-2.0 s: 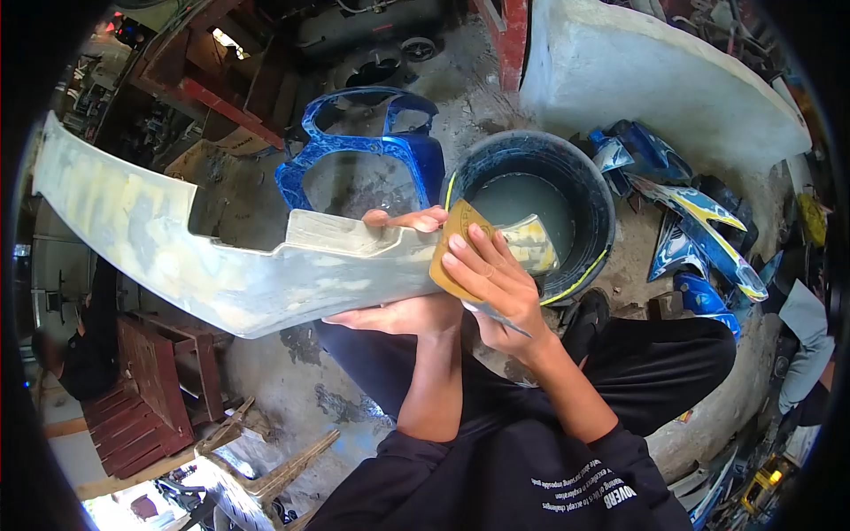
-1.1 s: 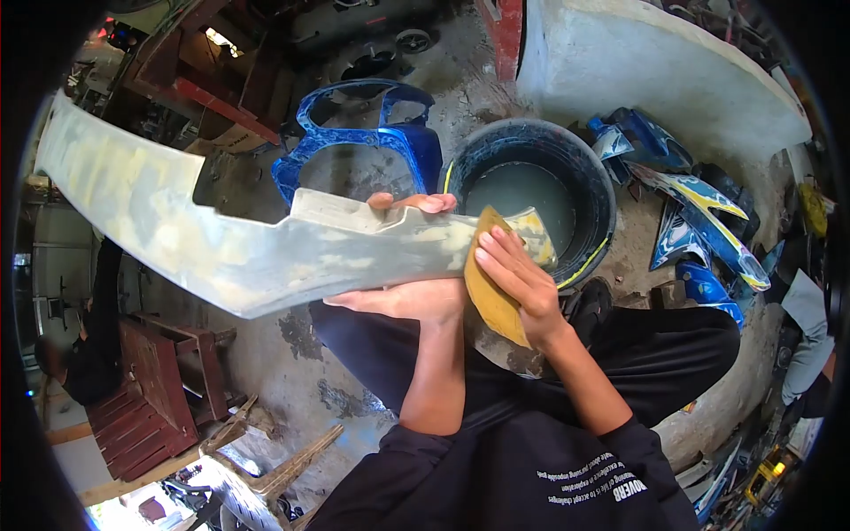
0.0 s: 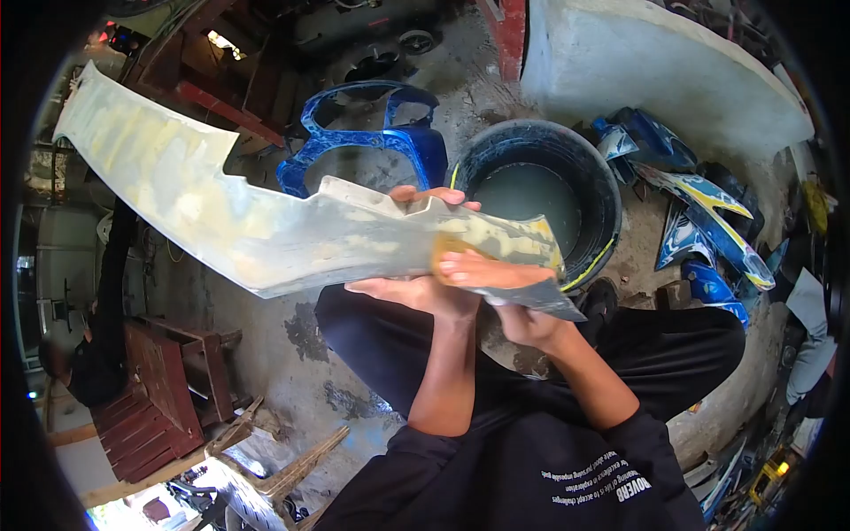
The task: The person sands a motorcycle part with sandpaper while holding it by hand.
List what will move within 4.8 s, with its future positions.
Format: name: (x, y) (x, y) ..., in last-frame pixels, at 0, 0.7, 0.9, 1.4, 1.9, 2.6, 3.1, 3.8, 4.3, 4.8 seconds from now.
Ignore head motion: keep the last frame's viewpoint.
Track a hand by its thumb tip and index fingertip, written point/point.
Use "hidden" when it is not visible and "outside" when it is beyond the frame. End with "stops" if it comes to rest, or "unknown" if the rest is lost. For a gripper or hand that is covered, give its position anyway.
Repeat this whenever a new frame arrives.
long grey and cream motorcycle fairing panel: (295, 235) (281, 238) (278, 250) (279, 245) (281, 248) (272, 248) (253, 278) (270, 259) (250, 283) (252, 286)
folded yellow and grey sandpaper: (498, 281) (483, 262) (523, 273) (521, 278) (522, 284) (459, 289) (458, 291) (504, 299) (474, 310) (502, 296)
left hand: (340, 289)/(405, 192) (321, 296)/(387, 190) (321, 306)/(379, 196) (318, 294)/(381, 189) (318, 298)/(377, 189) (318, 296)/(382, 186) (299, 314)/(348, 201) (306, 302)/(358, 204) (282, 321)/(324, 219) (286, 322)/(326, 218)
right hand: (484, 286)/(455, 273) (468, 274)/(443, 261) (502, 288)/(481, 277) (511, 280)/(488, 271) (509, 290)/(487, 278) (442, 300)/(421, 267) (445, 303)/(422, 269) (491, 304)/(473, 282) (468, 320)/(442, 290) (490, 304)/(470, 278)

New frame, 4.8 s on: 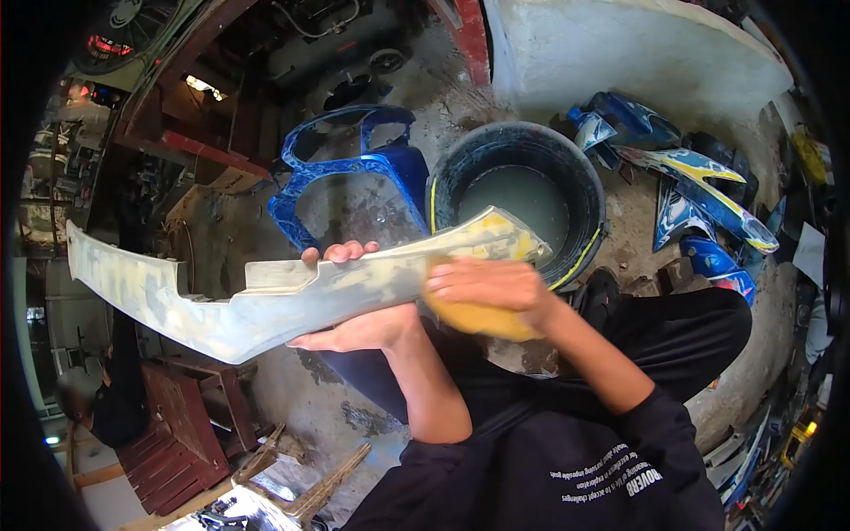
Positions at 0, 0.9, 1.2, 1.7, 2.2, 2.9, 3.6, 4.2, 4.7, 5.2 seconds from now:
long grey and cream motorcycle fairing panel: (247, 321) (242, 319) (240, 322) (242, 317) (248, 303) (245, 343) (255, 345) (267, 374) (271, 370) (283, 368)
folded yellow and grey sandpaper: (475, 305) (516, 268) (472, 289) (516, 274) (511, 262) (517, 248) (484, 275) (480, 268) (498, 256) (509, 236)
left hand: (282, 350)/(303, 253) (278, 347)/(307, 260) (277, 346)/(305, 259) (278, 348)/(308, 260) (281, 334)/(317, 249) (292, 367)/(316, 262) (310, 371)/(329, 259) (331, 388)/(335, 268) (337, 384)/(343, 261) (351, 383)/(348, 260)
right hand: (466, 314)/(441, 292) (508, 282)/(491, 256) (465, 303)/(440, 282) (508, 288)/(491, 260) (501, 269)/(489, 252) (511, 270)/(504, 238) (498, 292)/(480, 263) (478, 281)/(468, 261) (488, 266)/(484, 254) (487, 240)/(487, 233)

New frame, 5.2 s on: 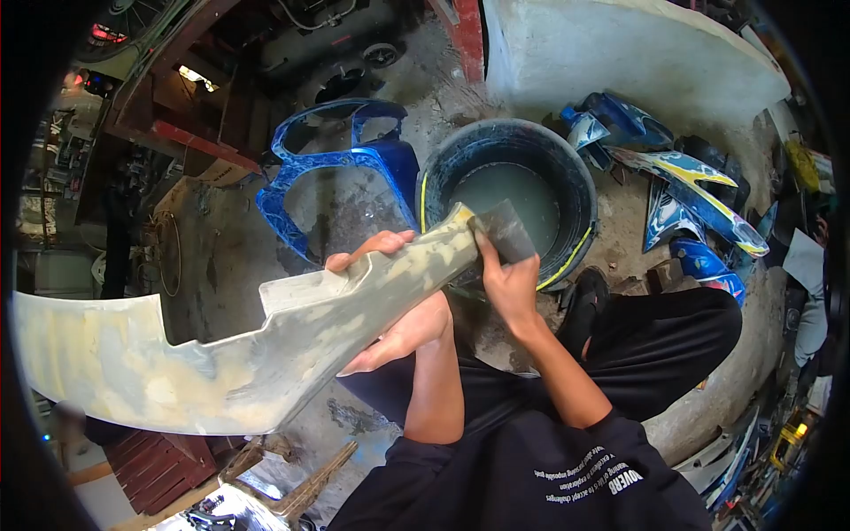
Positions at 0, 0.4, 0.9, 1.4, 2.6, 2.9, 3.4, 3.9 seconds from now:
folded yellow and grey sandpaper: (502, 232) (489, 258) (498, 248) (502, 234) (497, 250) (488, 256) (493, 247) (506, 227)
right hand: (479, 236)/(480, 228) (472, 262)/(475, 251) (470, 254)/(476, 243) (479, 241)/(480, 231) (470, 254)/(471, 243) (468, 261)/(472, 247) (467, 256)/(475, 238) (483, 236)/(486, 223)

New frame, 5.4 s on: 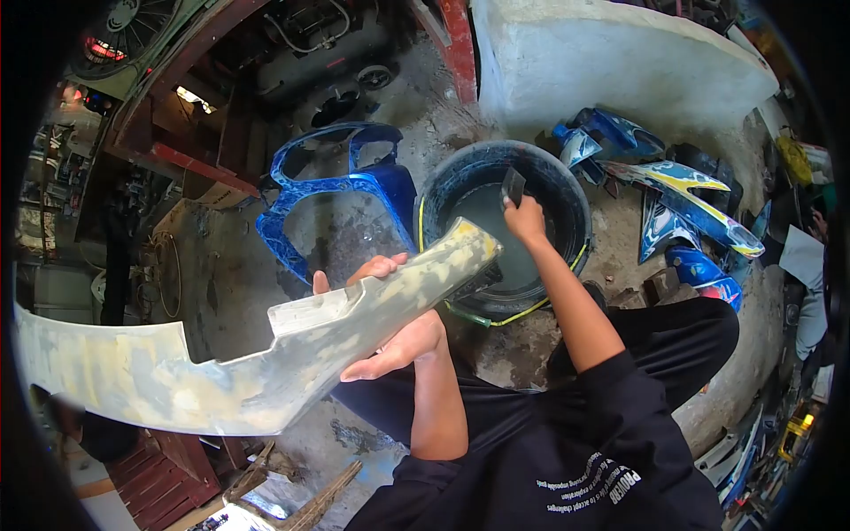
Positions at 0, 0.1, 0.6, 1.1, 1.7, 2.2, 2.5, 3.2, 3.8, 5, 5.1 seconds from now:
long grey and cream motorcycle fairing panel: (276, 380) (281, 380) (294, 321) (318, 266) (320, 291) (300, 330) (284, 335) (277, 333) (281, 341) (278, 355) (280, 350)
folded yellow and grey sandpaper: (513, 187) (514, 205) (500, 210) (468, 211) (485, 221) (497, 215) (480, 242) (498, 238) (494, 243) (477, 245) (488, 247)
left hand: (339, 383)/(316, 273) (347, 378)/(318, 271) (357, 319)/(344, 238) (410, 266)/(391, 211) (397, 295)/(382, 224) (364, 335)/(365, 235) (348, 343)/(349, 245) (334, 347)/(342, 248) (346, 357)/(355, 245) (336, 368)/(347, 253) (336, 363)/(352, 250)
right hand: (505, 199)/(513, 203) (501, 211)/(510, 216) (498, 208)/(490, 208) (470, 220)/(450, 229) (480, 228)/(468, 250) (493, 223)/(471, 247) (481, 249)/(463, 228) (496, 240)/(495, 235) (500, 249)/(494, 241) (488, 260)/(480, 251) (494, 261)/(487, 254)

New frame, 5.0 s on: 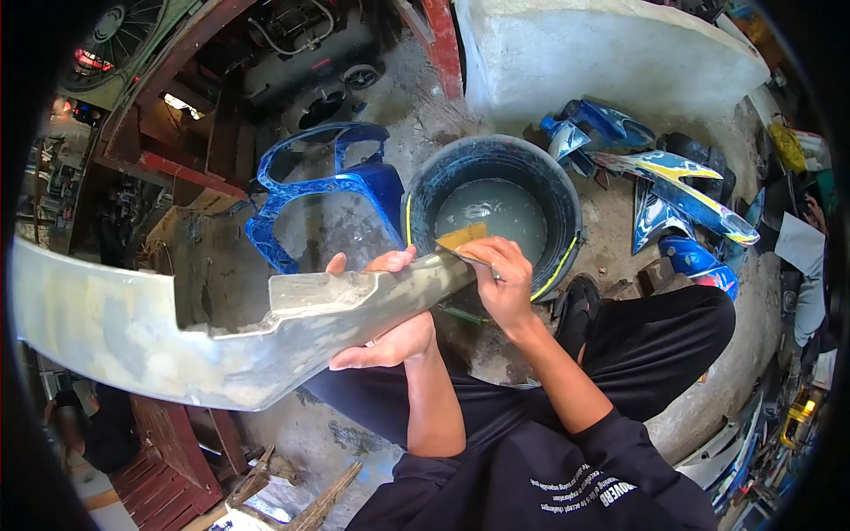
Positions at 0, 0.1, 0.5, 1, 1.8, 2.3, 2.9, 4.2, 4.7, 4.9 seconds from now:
long grey and cream motorcycle fairing panel: (266, 360) (268, 355) (262, 343) (269, 321) (274, 325) (275, 332) (273, 335) (288, 316) (298, 344) (314, 359)
folded yellow and grey sandpaper: (464, 242) (475, 243) (467, 249) (433, 260) (410, 259) (414, 263) (454, 271) (443, 256) (449, 276) (447, 283)
left hand: (324, 371)/(331, 255) (323, 366)/(335, 252) (320, 363)/(334, 251) (326, 346)/(345, 241) (306, 380)/(310, 252) (321, 348)/(313, 248) (312, 343)/(313, 252) (326, 389)/(339, 243) (297, 268)/(336, 294) (296, 278)/(341, 309)
right hand: (475, 257)/(467, 247) (482, 257)/(474, 250) (481, 273)/(468, 260) (445, 297)/(415, 271) (427, 302)/(392, 274) (430, 296)/(402, 267) (464, 302)/(439, 281) (451, 293)/(421, 269) (468, 310)/(436, 292) (469, 315)/(432, 298)

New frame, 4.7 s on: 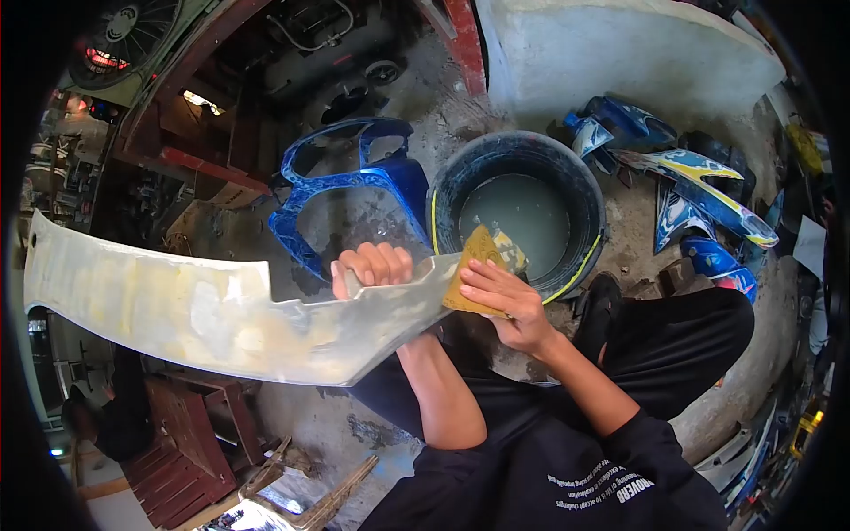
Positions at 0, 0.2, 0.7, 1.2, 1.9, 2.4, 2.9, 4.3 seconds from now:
long grey and cream motorcycle fairing panel: (323, 336) (339, 352) (346, 354) (345, 381) (337, 383) (332, 384) (342, 402) (355, 425)
folded yellow and grey sandpaper: (475, 271) (473, 278) (463, 281) (454, 312) (487, 266) (484, 278) (521, 244) (517, 245)
left hand: (323, 261)/(362, 287) (322, 270)/(367, 302) (345, 266)/(383, 301) (339, 288)/(383, 317) unknown
right hand: (493, 305)/(462, 287) (494, 311)/(459, 292) (478, 312)/(448, 288) (468, 333)/(445, 314) (486, 299)/(474, 268) (481, 314)/(464, 290) (500, 267)/(494, 242) (505, 267)/(496, 244)

